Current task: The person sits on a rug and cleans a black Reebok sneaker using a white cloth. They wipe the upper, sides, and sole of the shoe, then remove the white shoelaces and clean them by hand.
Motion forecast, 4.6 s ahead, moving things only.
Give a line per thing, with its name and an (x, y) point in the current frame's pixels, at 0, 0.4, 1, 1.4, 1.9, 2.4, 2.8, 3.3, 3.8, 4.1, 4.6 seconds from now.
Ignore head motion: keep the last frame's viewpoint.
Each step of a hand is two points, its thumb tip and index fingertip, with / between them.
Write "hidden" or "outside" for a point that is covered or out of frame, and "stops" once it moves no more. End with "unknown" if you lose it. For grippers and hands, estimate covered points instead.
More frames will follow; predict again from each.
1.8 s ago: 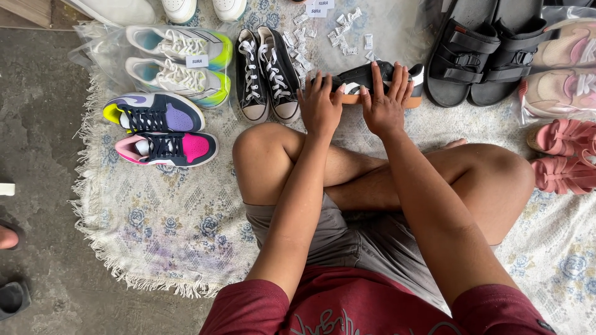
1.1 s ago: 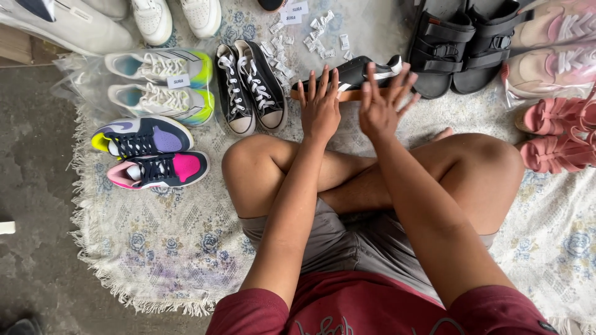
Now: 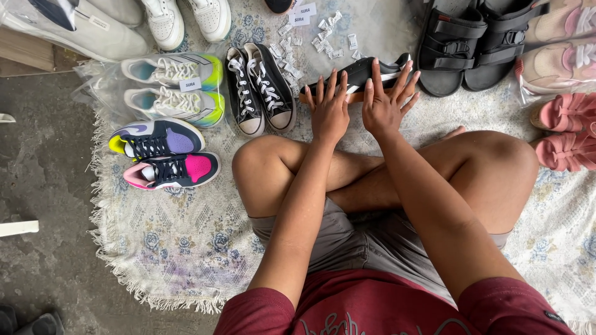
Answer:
black Reebok sneaker with gum sole: (358, 80) (362, 79) (357, 78) (380, 65) (356, 78) (354, 87) (357, 89) (356, 92) (356, 91) (354, 91) (345, 85)
left hand: (344, 100)/(346, 73) (344, 99)/(346, 71) (355, 91)/(328, 65) (362, 86)/(342, 53) (360, 79)/(360, 70) (350, 80)/(359, 86) (351, 80)/(355, 94) (350, 81)/(357, 93) (350, 80)/(352, 93) (349, 80)/(351, 93) (336, 76)/(341, 87)
right hand: (370, 81)/(376, 59) (393, 77)/(405, 61) (377, 68)/(401, 49) (371, 67)/(394, 48) (372, 81)/(376, 61) (359, 78)/(364, 69) (368, 73)/(364, 73) (363, 74)/(363, 87) (377, 69)/(366, 82) (361, 74)/(360, 82) (353, 86)/(354, 60)

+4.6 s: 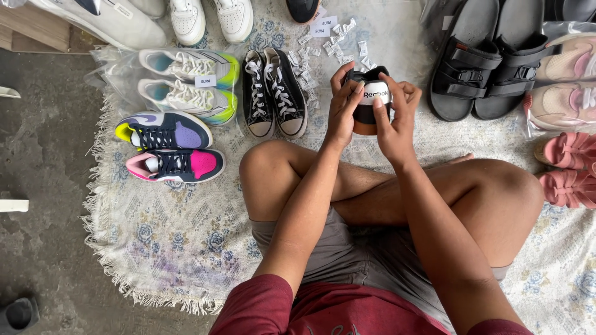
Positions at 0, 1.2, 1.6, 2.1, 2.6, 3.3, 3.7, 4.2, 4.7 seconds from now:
black Reebok sneaker with gum sole: (369, 98) (376, 90) (375, 94) (374, 92) (374, 93) (375, 92) (375, 91) stops
left hand: (360, 89)/(363, 99) (378, 90)/(346, 72) (395, 85)/(354, 73) (406, 95)/(360, 69) (398, 95)/(358, 72) (397, 90)/(357, 68) (382, 96)/(354, 76) (381, 98)/(384, 84) (382, 98)/(372, 82)
right hand: (378, 100)/(382, 75) (402, 91)/(405, 70) (397, 88)/(395, 73) (398, 93)/(398, 75) (404, 95)/(400, 77) (401, 92)/(403, 76) (404, 92)/(402, 75) (385, 98)/(388, 79) (398, 92)/(394, 76)

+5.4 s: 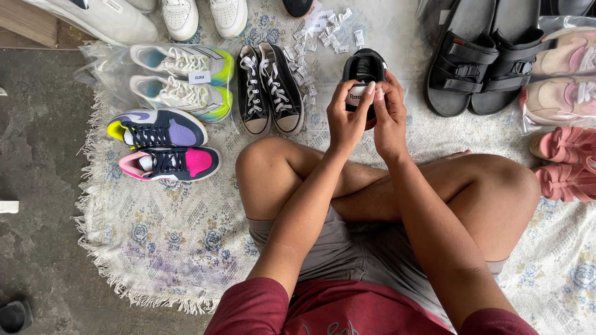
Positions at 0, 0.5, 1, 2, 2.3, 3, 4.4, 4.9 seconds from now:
black Reebok sneaker with gum sole: (364, 84) (364, 83) (367, 79) (380, 89) (383, 100) (387, 105) (381, 105) (375, 102)
left hand: (376, 87)/(365, 83) (366, 83)/(364, 89) (383, 93)/(361, 99) (374, 103)/(355, 106) (369, 105)/(353, 106) (361, 85)/(353, 101) (363, 101)/(363, 103) (359, 95)/(369, 84)
right hand: (381, 91)/(373, 87) (381, 95)/(372, 89) (376, 98)/(367, 94) (387, 81)/(403, 61) (386, 86)/(395, 89) (380, 94)/(394, 97) (367, 87)/(377, 99) (369, 94)/(379, 84)

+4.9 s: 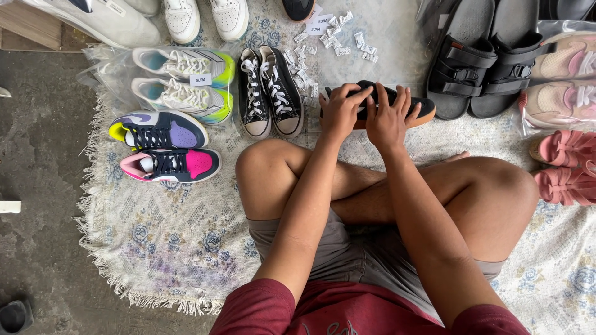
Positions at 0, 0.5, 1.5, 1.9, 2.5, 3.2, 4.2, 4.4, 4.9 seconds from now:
black Reebok sneaker with gum sole: (375, 106) (374, 102) (379, 101) (379, 101) (375, 99) (377, 102) (377, 94) stops
left hand: (360, 99)/(369, 88) (369, 104)/(374, 88) (370, 104)/(371, 83) (370, 103)/(368, 82) (355, 96)/(355, 74) (371, 101)/(353, 93) (363, 92)/(364, 72) (360, 91)/(350, 68) (370, 90)/(343, 68)
right hand: (369, 98)/(379, 88) (378, 99)/(395, 89) (374, 104)/(385, 85) (375, 103)/(388, 85) (390, 98)/(394, 87) (377, 100)/(397, 95) (388, 94)/(407, 82) (394, 91)/(408, 84) (382, 94)/(414, 85)

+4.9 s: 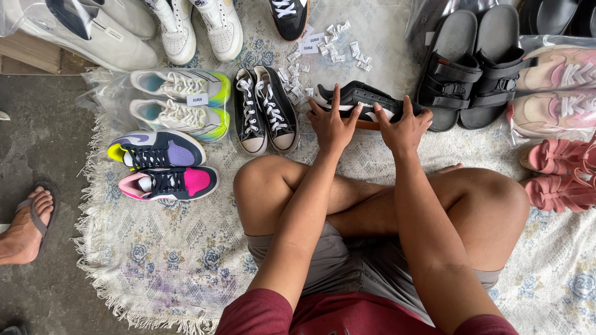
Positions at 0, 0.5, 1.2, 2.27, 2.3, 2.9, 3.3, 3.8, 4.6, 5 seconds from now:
black Reebok sneaker with gum sole: (369, 106) (374, 107) (372, 116) (362, 109) (362, 108) (358, 110) (363, 100) (357, 104) stops
left hand: (362, 106)/(336, 85) (360, 100)/(330, 75) (370, 108)/(367, 85) (366, 117)/(374, 96) (366, 117)/(375, 96) (371, 122)/(372, 100) (376, 128)/(374, 98) (371, 139)/(371, 108) (372, 143)/(369, 110) (369, 143)/(371, 114)
right hand: (375, 109)/(405, 99) (387, 101)/(406, 102) (386, 114)/(388, 113) (369, 119)/(372, 99) (370, 119)/(373, 99) (369, 121)/(372, 99) (377, 108)/(386, 86) (366, 116)/(374, 94) (366, 117)/(379, 94) (371, 120)/(367, 98)

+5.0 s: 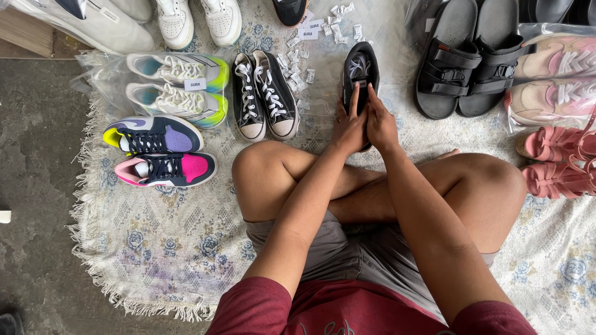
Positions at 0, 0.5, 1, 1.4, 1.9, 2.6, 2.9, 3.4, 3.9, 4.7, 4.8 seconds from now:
black Reebok sneaker with gum sole: (360, 93) (359, 93) (358, 96) (352, 100) (352, 96) (353, 106) (352, 108) (351, 106) (353, 102) stops
left hand: (369, 130)/(371, 101) (367, 110)/(359, 105) (363, 116)/(370, 87) (358, 116)/(367, 97) (356, 115)/(366, 81) (353, 107)/(353, 93) (358, 103)/(366, 88) (361, 93)/(361, 92) (368, 91)/(367, 92) (362, 123)/(352, 99) (363, 117)/(355, 97)
right hand: (371, 106)/(368, 83) (364, 101)/(368, 81) (368, 96)/(378, 70) (369, 106)/(369, 80) (366, 100)/(372, 83) (358, 103)/(365, 82) (360, 99)/(375, 83) (335, 123)/(372, 86) (337, 119)/(375, 88) (350, 100)/(354, 88) (353, 98)/(360, 90)

